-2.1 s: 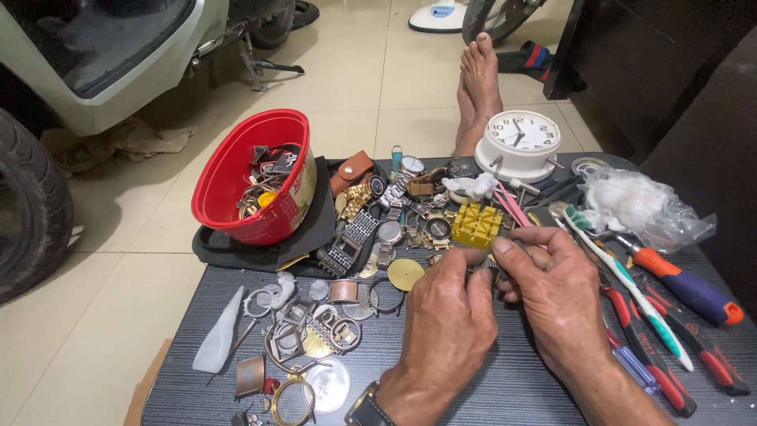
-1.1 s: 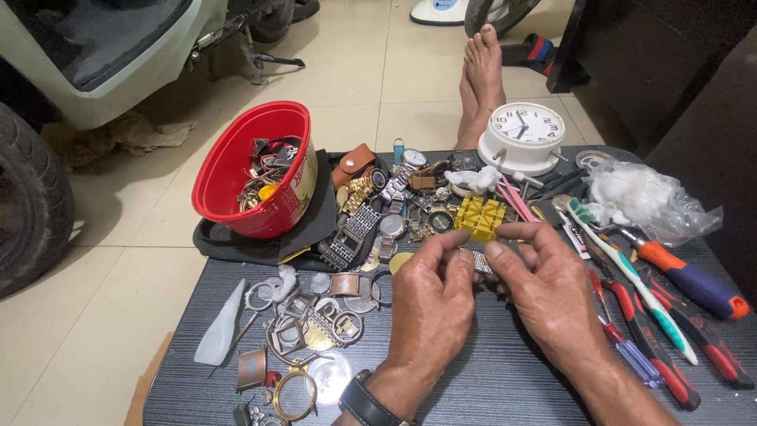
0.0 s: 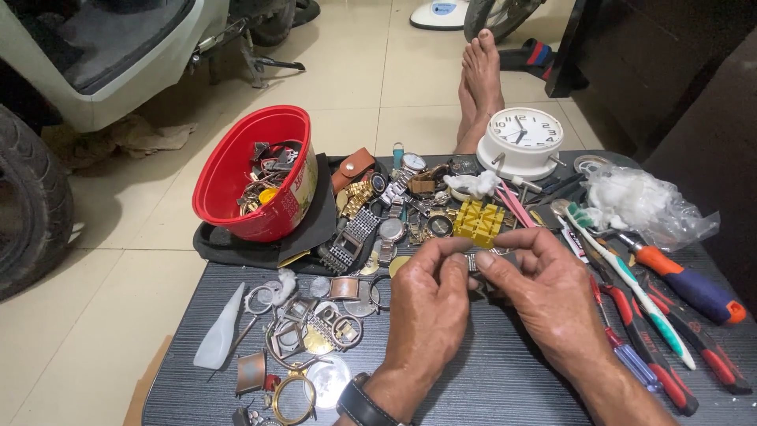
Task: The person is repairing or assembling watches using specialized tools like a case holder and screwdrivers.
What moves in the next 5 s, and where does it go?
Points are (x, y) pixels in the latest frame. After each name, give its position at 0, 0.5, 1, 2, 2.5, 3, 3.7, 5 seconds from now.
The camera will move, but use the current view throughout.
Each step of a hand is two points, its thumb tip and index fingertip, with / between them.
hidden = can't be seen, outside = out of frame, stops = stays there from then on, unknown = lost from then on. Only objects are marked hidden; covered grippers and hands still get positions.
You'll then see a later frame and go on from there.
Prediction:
silver metal watch band: (472, 263) (479, 259) (477, 269) (482, 282) (482, 280) (481, 271) (482, 277) (480, 284)
small dark sandpaper piece: (499, 256) (515, 250) (510, 251) (499, 254) (500, 255) (495, 274) (502, 255) (496, 261)
right hand: (486, 267)/(493, 241) (500, 260)/(515, 232) (492, 259)/(484, 245) (484, 266)/(488, 244) (487, 268)/(498, 236) (499, 264)/(500, 236) (490, 269)/(498, 241) (482, 276)/(491, 245)

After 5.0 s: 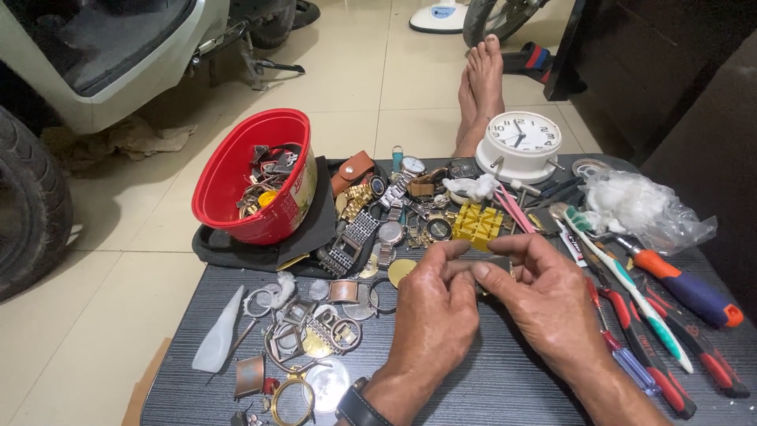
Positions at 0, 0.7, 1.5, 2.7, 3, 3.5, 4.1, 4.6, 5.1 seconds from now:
silver metal watch band: (479, 288) (480, 286) (480, 272) (481, 287) (481, 287) (483, 274) (486, 273) (485, 289) (494, 275)
right hand: (482, 279)/(491, 249) (485, 273)/(492, 245) (498, 264)/(498, 245) (485, 278)/(492, 246) (486, 275)/(495, 243) (493, 267)/(497, 250) (499, 262)/(504, 242) (487, 273)/(498, 247) (507, 253)/(519, 240)

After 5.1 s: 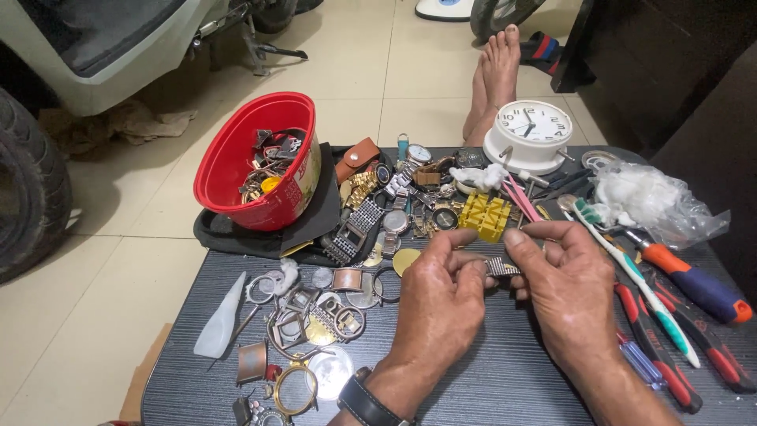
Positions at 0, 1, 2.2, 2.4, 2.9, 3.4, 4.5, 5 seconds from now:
silver metal watch band: (499, 266) (486, 266) (482, 268) (487, 266) (479, 264) (486, 264) (490, 271) (496, 265)
small dark sandpaper piece: (512, 248) (498, 268) (492, 275) (500, 265) (489, 272) (500, 264) (496, 262) (503, 258)
left hand: (479, 271)/(476, 236) (474, 269)/(476, 235) (473, 267)/(472, 233) (476, 270)/(475, 235) (473, 260)/(470, 231) (477, 264)/(475, 235) (479, 271)/(495, 258) (488, 277)/(485, 224)
right hand: (512, 244)/(524, 232) (499, 253)/(507, 235) (494, 261)/(498, 234) (504, 249)/(509, 232) (492, 261)/(487, 256) (507, 250)/(506, 241) (498, 250)/(496, 242) (508, 246)/(509, 227)

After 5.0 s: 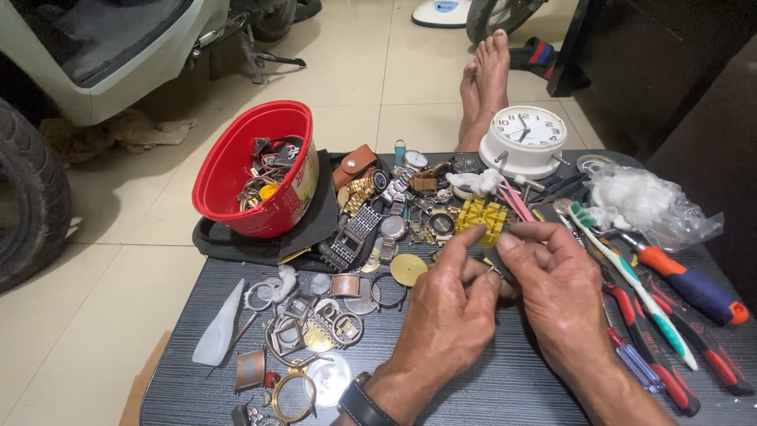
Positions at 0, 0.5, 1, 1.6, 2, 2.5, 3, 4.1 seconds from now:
small dark sandpaper piece: (502, 262) (509, 256) (501, 273) (499, 272) (496, 278) (498, 270) (496, 274) (502, 255)
left hand: (486, 280)/(482, 228) (486, 284)/(476, 226) (475, 278)/(466, 223) (472, 276)/(462, 222) (467, 275)/(458, 220) (474, 278)/(464, 222) (467, 272)/(457, 220) (467, 275)/(467, 228)
right hand: (506, 250)/(507, 231) (511, 248)/(518, 230) (499, 256)/(505, 230) (500, 255)/(508, 232) (494, 261)/(513, 222) (499, 254)/(502, 232) (496, 259)/(509, 227) (505, 247)/(506, 236)

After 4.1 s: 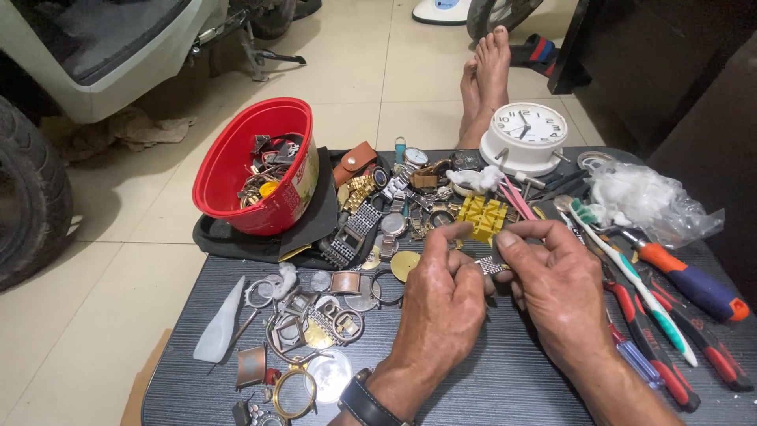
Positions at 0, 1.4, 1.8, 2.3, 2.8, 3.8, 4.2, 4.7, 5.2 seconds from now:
silver metal watch band: (491, 265) (482, 253) (486, 253) (481, 255) (482, 253) (484, 264) (502, 266) (484, 254) (487, 262)
small dark sandpaper piece: (500, 252) (491, 261) (494, 260) (491, 266) (491, 266) (491, 270) (505, 249) (492, 267) (497, 266)
left hand: (466, 272)/(466, 225) (477, 267)/(490, 257) (482, 267)/(497, 265) (483, 268)/(491, 283) (481, 266)/(492, 275) (481, 267)/(495, 276) (483, 270)/(496, 284) (478, 262)/(486, 278) (477, 264)/(492, 274)
right hand: (504, 245)/(504, 234) (496, 249)/(504, 220) (498, 246)/(497, 234) (492, 251)/(489, 233) (494, 250)/(494, 232) (493, 252)/(500, 223) (512, 240)/(511, 229) (492, 254)/(492, 239) (500, 251)/(503, 228)

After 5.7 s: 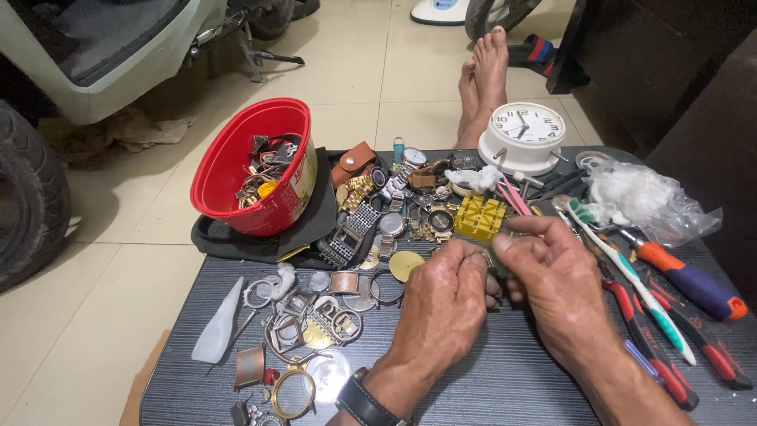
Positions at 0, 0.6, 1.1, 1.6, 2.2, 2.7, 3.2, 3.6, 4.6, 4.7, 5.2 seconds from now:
silver metal watch band: (487, 258) (497, 277) (490, 266) (489, 261) (491, 261) (487, 264) (492, 267) (489, 258) (501, 268) (498, 277) (500, 266)
right hand: (501, 249)/(506, 224) (499, 252)/(501, 228) (498, 252)/(505, 224) (504, 245)/(506, 225) (503, 247)/(503, 226) (498, 255)/(502, 232) (503, 251)/(506, 228) (500, 245)/(504, 243) (508, 242)/(508, 227) stops

